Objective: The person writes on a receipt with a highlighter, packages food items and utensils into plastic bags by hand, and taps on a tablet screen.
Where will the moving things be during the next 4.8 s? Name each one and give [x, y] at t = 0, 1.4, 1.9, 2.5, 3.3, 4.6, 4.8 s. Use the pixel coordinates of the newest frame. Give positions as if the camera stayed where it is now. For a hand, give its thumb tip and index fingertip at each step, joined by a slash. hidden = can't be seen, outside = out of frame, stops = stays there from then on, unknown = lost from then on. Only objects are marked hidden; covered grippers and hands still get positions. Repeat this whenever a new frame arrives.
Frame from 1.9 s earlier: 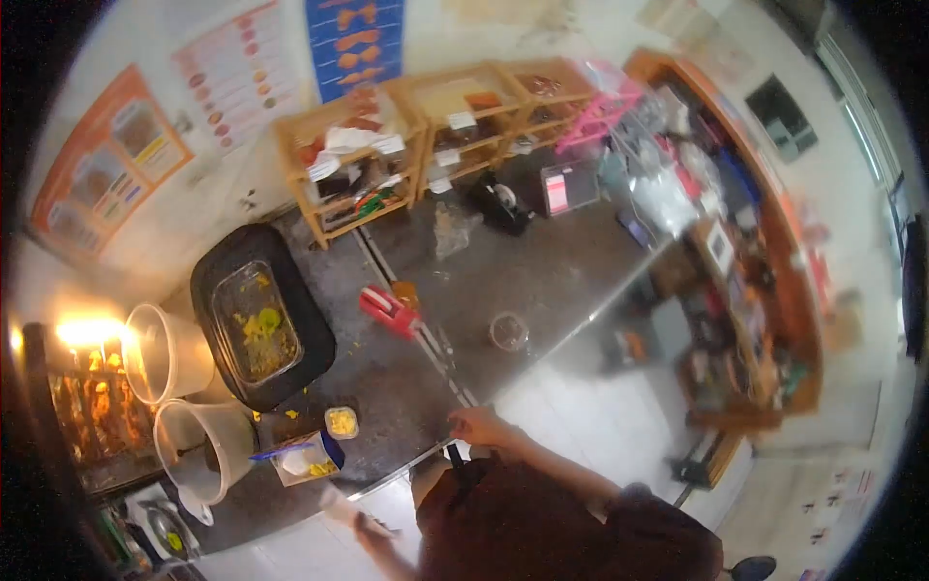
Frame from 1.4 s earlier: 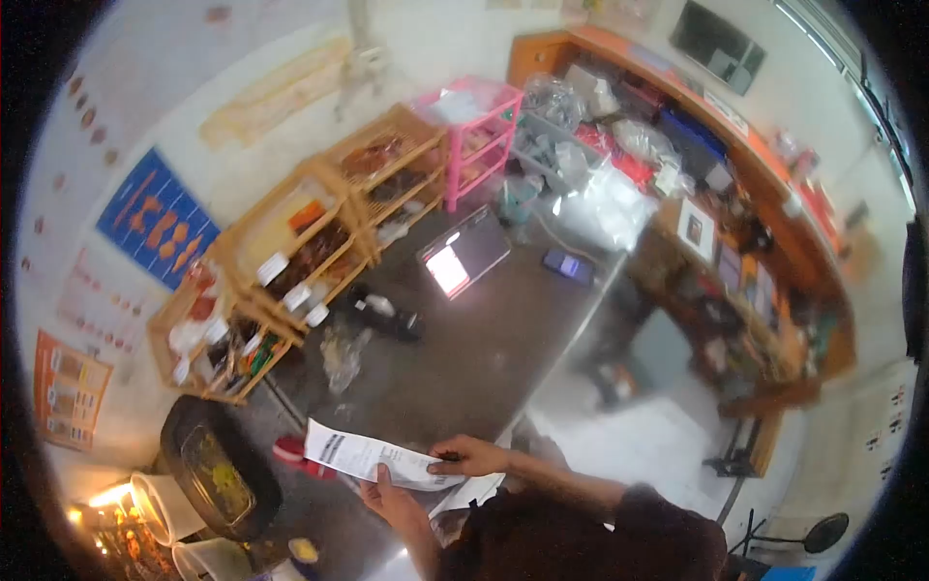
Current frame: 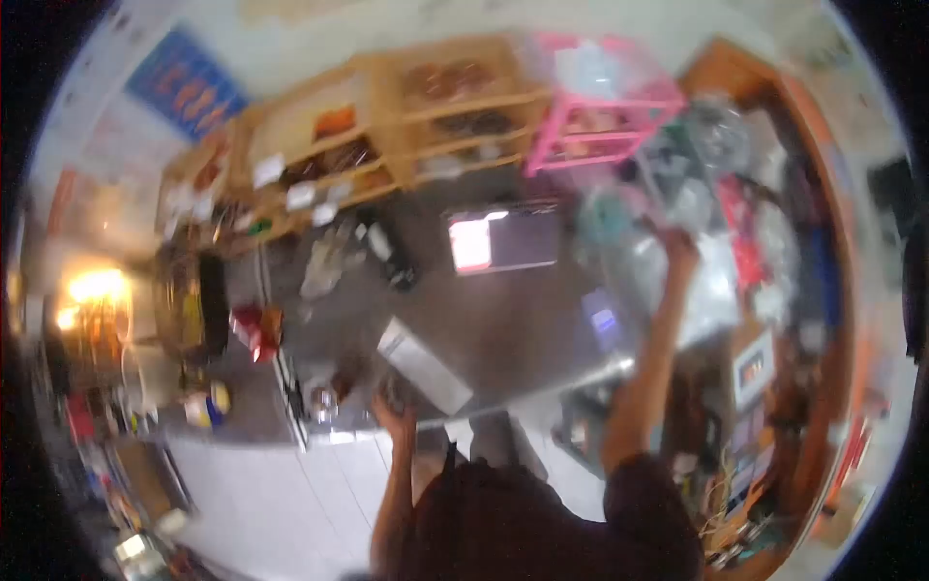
pink highlighter pen: hidden [424, 386] [429, 385] [449, 376] [441, 390] [427, 377] [427, 377]
left hand: [406, 396]/[383, 382] [412, 392]/[389, 371] [414, 393]/[389, 370] [418, 395]/[390, 370] [417, 395]/[389, 370] [403, 400]/[376, 382] [403, 414]/[382, 400]
right hand: [677, 228]/[669, 219] [408, 383]/[406, 380] [416, 378]/[414, 374] [435, 376]/[433, 371] [423, 388]/[421, 384] [547, 373]/[551, 361] [628, 294]/[630, 287]

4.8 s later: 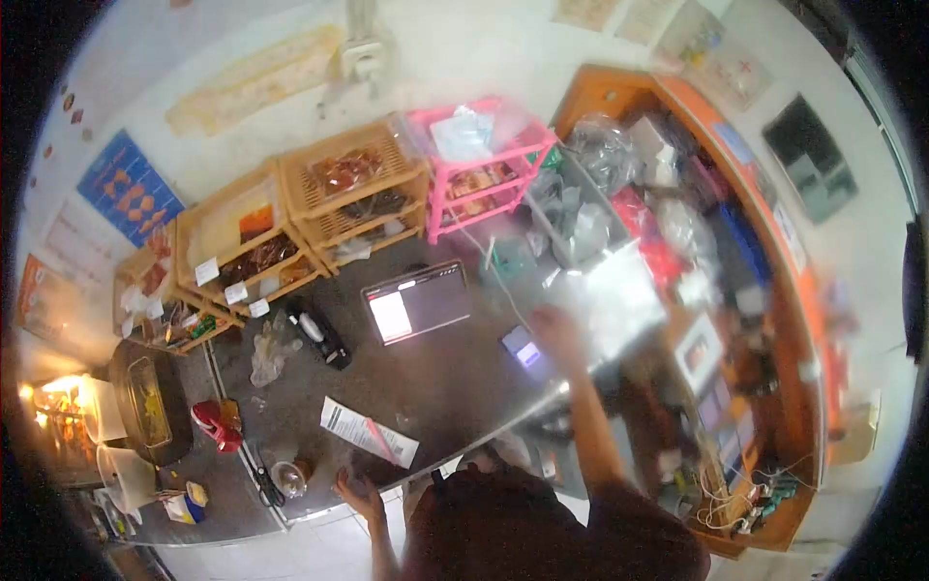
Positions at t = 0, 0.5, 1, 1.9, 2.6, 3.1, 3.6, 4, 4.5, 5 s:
small clear plastic bag: hidden hidden hidden [481, 119] [510, 188] [481, 284] [506, 342] [500, 321] [497, 322] [494, 351]
left hand: [366, 478]/[344, 468] [437, 513]/[429, 514] [442, 492]/[431, 490] [416, 376]/[410, 371] [531, 216]/[524, 206] [440, 318]/[435, 295] [478, 349]/[491, 342] [476, 351]/[486, 342] [483, 341]/[485, 335] [485, 361]/[481, 354]
right hand: [535, 322]/[536, 316] [530, 221]/[529, 218] [469, 149]/[463, 145] [488, 118]/[483, 115] [539, 190]/[537, 186] [536, 256]/[517, 246] [532, 328]/[511, 313] [544, 326]/[534, 307] [545, 302]/[537, 293] [519, 308]/[517, 276]

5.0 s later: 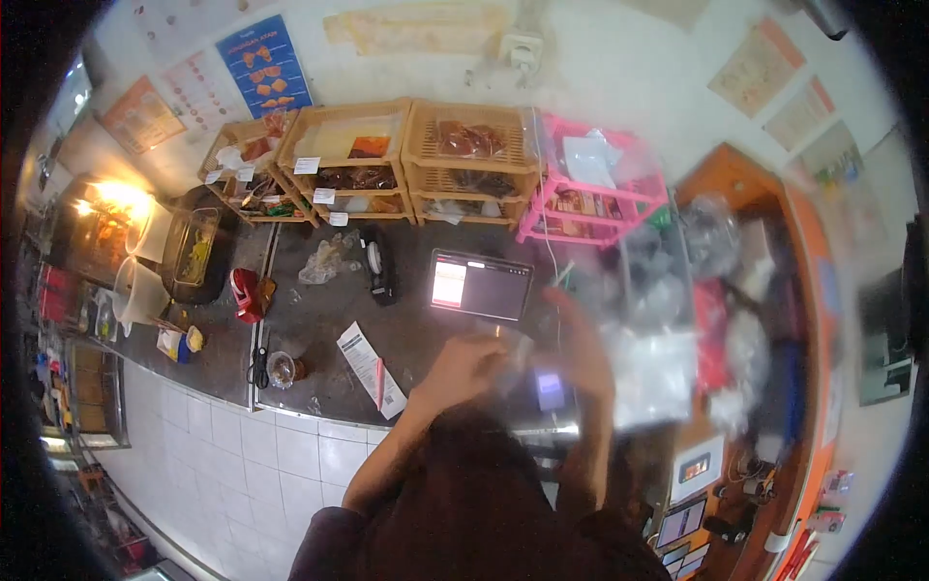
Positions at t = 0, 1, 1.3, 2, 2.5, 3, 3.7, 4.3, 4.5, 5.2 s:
small clear plastic bag: [512, 356] [464, 355] [474, 357] [484, 353] [480, 365] [474, 365] [477, 375] [465, 376] [442, 374] [296, 421]
left hand: [501, 360]/[501, 352] [469, 334]/[466, 333] [469, 331]/[469, 330] [480, 347]/[476, 345] [483, 360]/[479, 354] [485, 352]/[482, 349] [483, 371]/[479, 360] [454, 357]/[460, 348] [438, 356]/[442, 349] [288, 420]/[292, 417]
right hand: [555, 330]/[568, 301] [481, 336]/[494, 319] [495, 332]/[507, 310] [477, 346]/[496, 322] [477, 355]/[491, 331] [487, 355]/[498, 332] [487, 354]/[501, 334] [480, 356]/[498, 334] [465, 365]/[484, 341] [372, 388]/[381, 385]

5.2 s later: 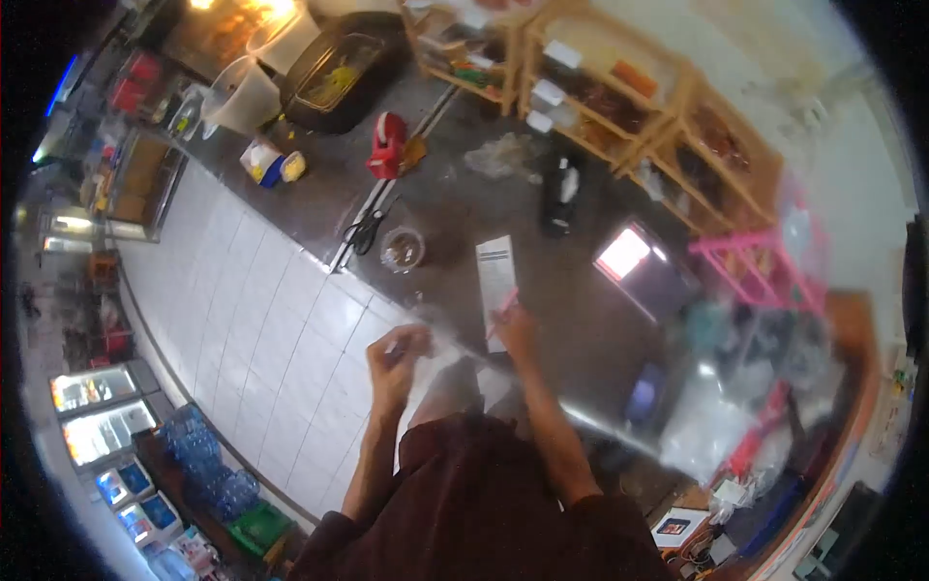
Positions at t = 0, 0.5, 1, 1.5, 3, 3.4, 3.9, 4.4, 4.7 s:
pink highlighter pen: [502, 312] [646, 412] [599, 517] [572, 525] [575, 504] [551, 527] stops
small clear plastic bag: [433, 341] [460, 350] [508, 448] [493, 465] [479, 476] [476, 478] [473, 479] [470, 485] [469, 488]
left hand: [424, 336]/[429, 334] [455, 367]/[460, 366] [496, 418]/[505, 418] [484, 433]/[489, 434] [476, 445]/[476, 444] [467, 441]/[473, 447] [466, 446]/[469, 448] [465, 448]/[468, 447] [465, 454]/[468, 454]
right hand: [499, 318]/[508, 319] [620, 391]/[634, 361] [571, 506]/[568, 469] [545, 507]/[543, 480] [548, 496]/[562, 471] [523, 524]/[525, 484] [514, 524]/[514, 493] [518, 527]/[528, 493] [515, 524]/[533, 495]

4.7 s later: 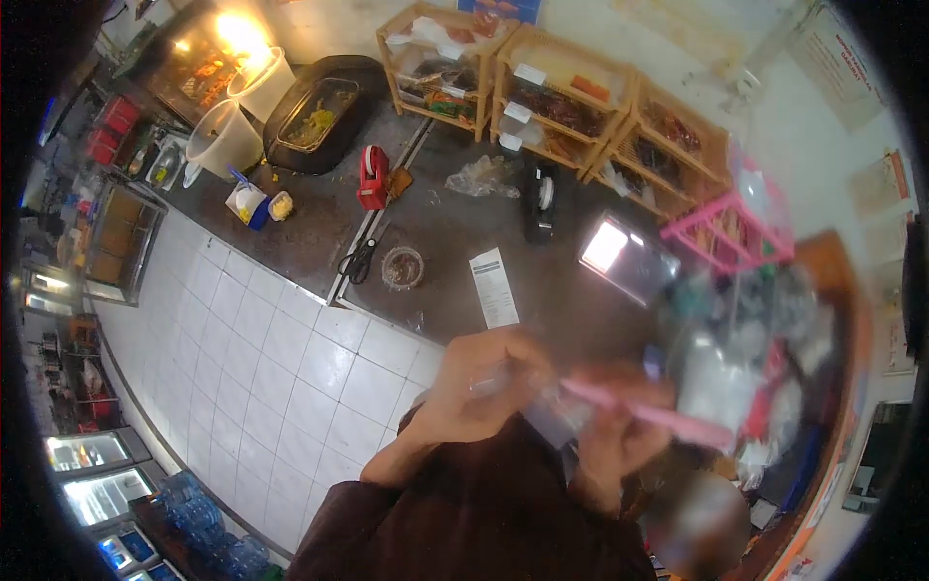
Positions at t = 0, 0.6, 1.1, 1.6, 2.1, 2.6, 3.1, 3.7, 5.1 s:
pink highlighter pen: [646, 411] [645, 410] [640, 401] [639, 392] [642, 364] [620, 326] [563, 284] [588, 288] [588, 288]
small clear plastic bag: [552, 408] [556, 406] [554, 400] [547, 401] [546, 392] [530, 338] [457, 352] [510, 321] [518, 335]
left hand: [540, 373]/[545, 368] [546, 373]/[549, 364] [542, 377]/[547, 365] [534, 373]/[545, 359] [533, 381]/[553, 362] [515, 370]/[523, 375] [448, 339]/[446, 337] [484, 343]/[487, 333] [501, 328]/[504, 312]
right hand: [615, 412]/[620, 377] [619, 405]/[608, 383] [605, 395]/[603, 383] [598, 392]/[602, 374] [581, 369]/[584, 356] [591, 322]/[587, 318] [553, 291]/[562, 280] [534, 307]/[539, 299] [536, 340]/[541, 333]

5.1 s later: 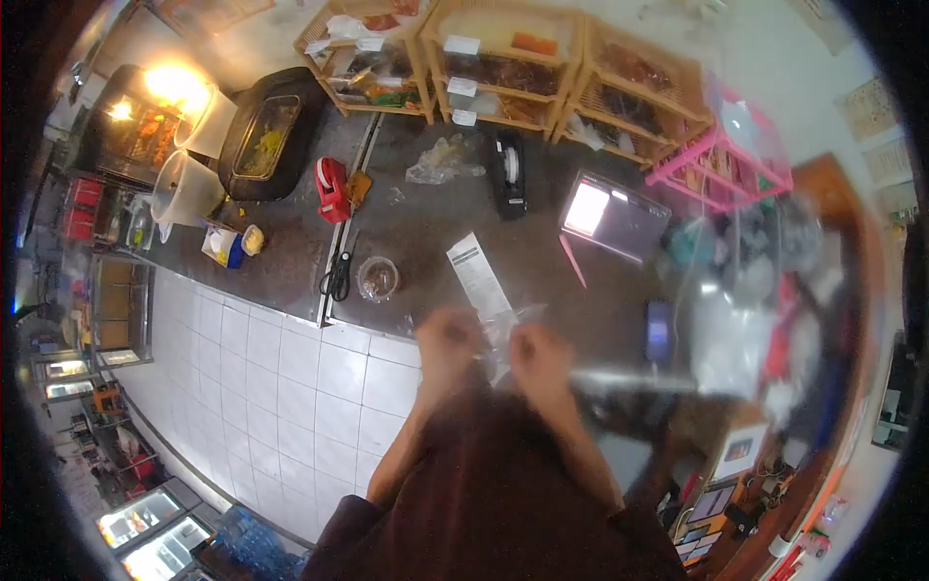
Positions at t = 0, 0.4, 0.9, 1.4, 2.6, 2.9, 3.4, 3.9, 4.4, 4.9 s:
small clear plastic bag: [498, 337] [502, 338] [517, 343] [532, 338] [519, 330] [525, 333] [502, 349] [520, 346] [503, 337] [469, 336]
left hand: [478, 334]/[477, 317] [491, 331]/[490, 317] [510, 354]/[506, 348] [506, 358]/[497, 347] [502, 340]/[508, 340] [503, 338]/[506, 336] [513, 353]/[518, 338] [486, 336]/[489, 331] [486, 328]/[478, 316] [444, 347]/[433, 334]
right hand: [519, 339]/[522, 330] [505, 346]/[503, 340] [529, 345]/[535, 348] [539, 351]/[547, 353] [531, 345]/[544, 339] [544, 341]/[548, 331] [525, 358]/[526, 351] [555, 343]/[559, 327] [527, 329]/[538, 314] [484, 331]/[481, 291]

